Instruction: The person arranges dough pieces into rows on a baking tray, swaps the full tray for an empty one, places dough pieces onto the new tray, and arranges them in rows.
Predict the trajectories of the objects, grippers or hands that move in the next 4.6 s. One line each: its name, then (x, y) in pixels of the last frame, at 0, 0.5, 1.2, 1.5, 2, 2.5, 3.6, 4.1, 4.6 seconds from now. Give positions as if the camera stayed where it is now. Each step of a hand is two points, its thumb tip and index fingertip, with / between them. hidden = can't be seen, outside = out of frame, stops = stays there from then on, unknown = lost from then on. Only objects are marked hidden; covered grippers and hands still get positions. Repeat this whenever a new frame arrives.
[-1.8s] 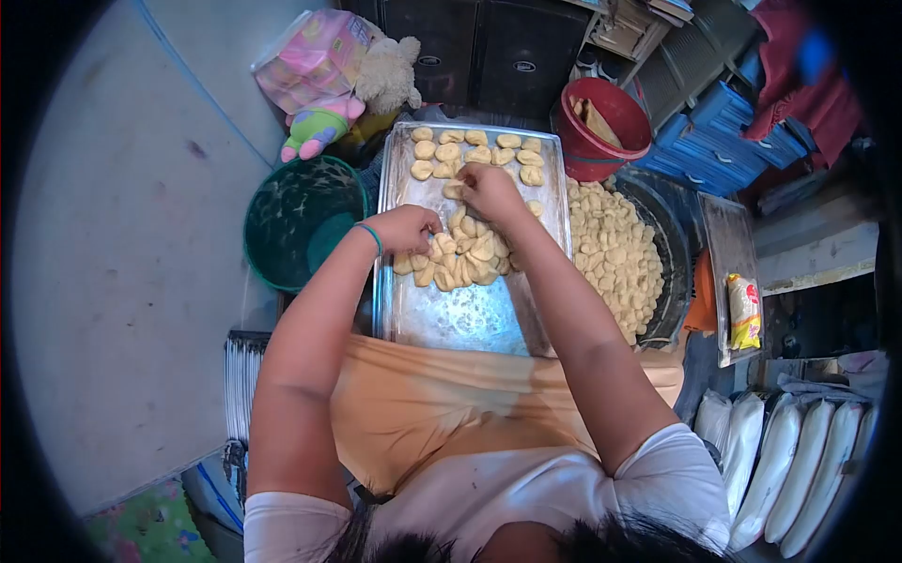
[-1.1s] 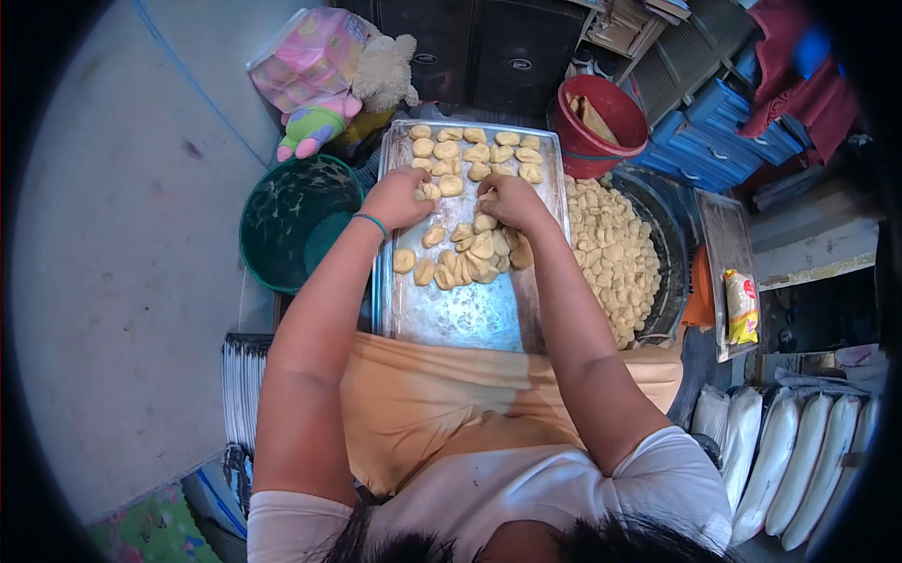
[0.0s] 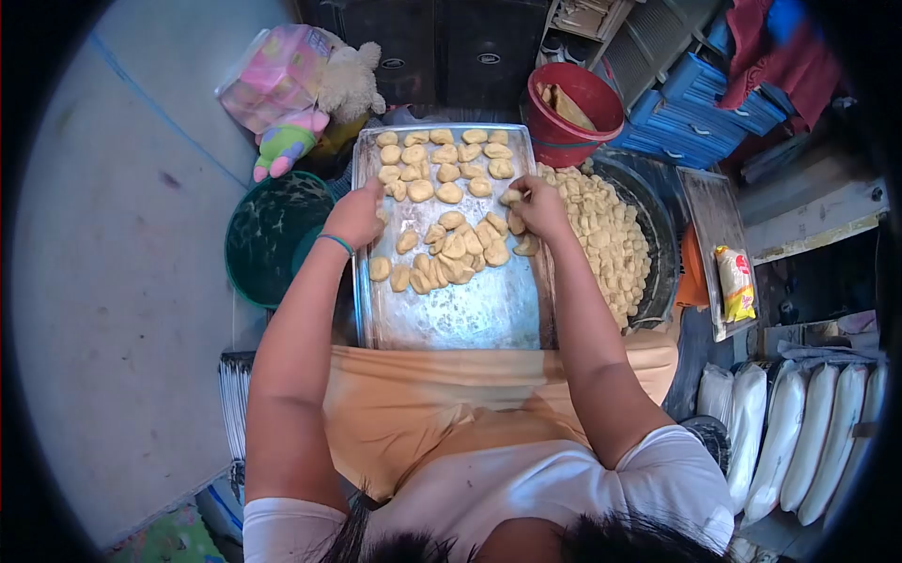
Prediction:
oval dough piece: hidden hidden hidden (452, 219) (419, 224) (415, 226) hidden (423, 215) (423, 215)
left hand: (377, 223)/(375, 201) (420, 205)/(413, 193) (379, 198)/(365, 180) (393, 234)/(393, 208) (394, 221)/(403, 200) (388, 211)/(392, 190) (450, 227)/(453, 222) (459, 255)/(476, 252) (465, 257)/(492, 233)
right hand: (510, 202)/(512, 188) (484, 201)/(488, 179) (498, 192)/(507, 175) (467, 208)/(475, 194) (425, 227)/(426, 213) (420, 226)/(414, 207) (506, 215)/(510, 199) (506, 223)/(504, 205) (518, 198)/(518, 183)

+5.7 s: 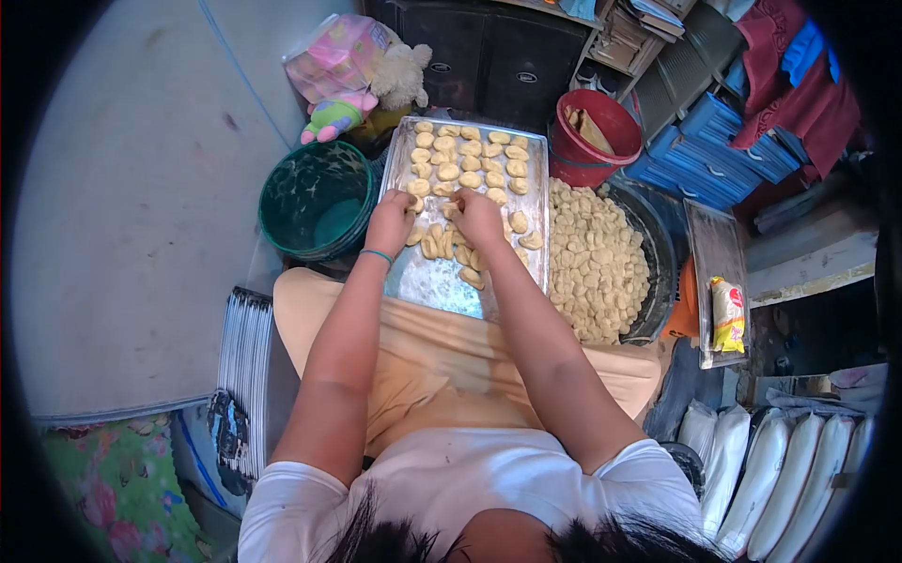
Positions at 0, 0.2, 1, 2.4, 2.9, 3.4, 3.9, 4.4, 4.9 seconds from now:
oval dough piece: (414, 204) (416, 205) hidden (418, 236) (405, 225) stops
oval dough piece: (450, 210) (435, 211) (475, 213) stops
oval dough piece: hidden hidden hidden hidden (416, 238) (434, 228) stops
oval dough piece: hidden hidden hidden hidden (435, 245) (455, 235) stops
left hand: (408, 216)/(412, 200) (415, 215)/(416, 202) (466, 231)/(476, 220) (492, 254)/(489, 245) (398, 226)/(402, 217) (426, 236)/(430, 228) (458, 234)/(458, 224) (479, 254)/(474, 251) (404, 238)/(404, 220)
right hand: (450, 214)/(454, 202) (449, 224)/(457, 209) (512, 226)/(519, 210) (515, 212)/(524, 212) (432, 256)/(437, 233) (471, 239)/(478, 230) (490, 243)/(497, 231) (517, 245)/(523, 235) (453, 292)/(456, 266)

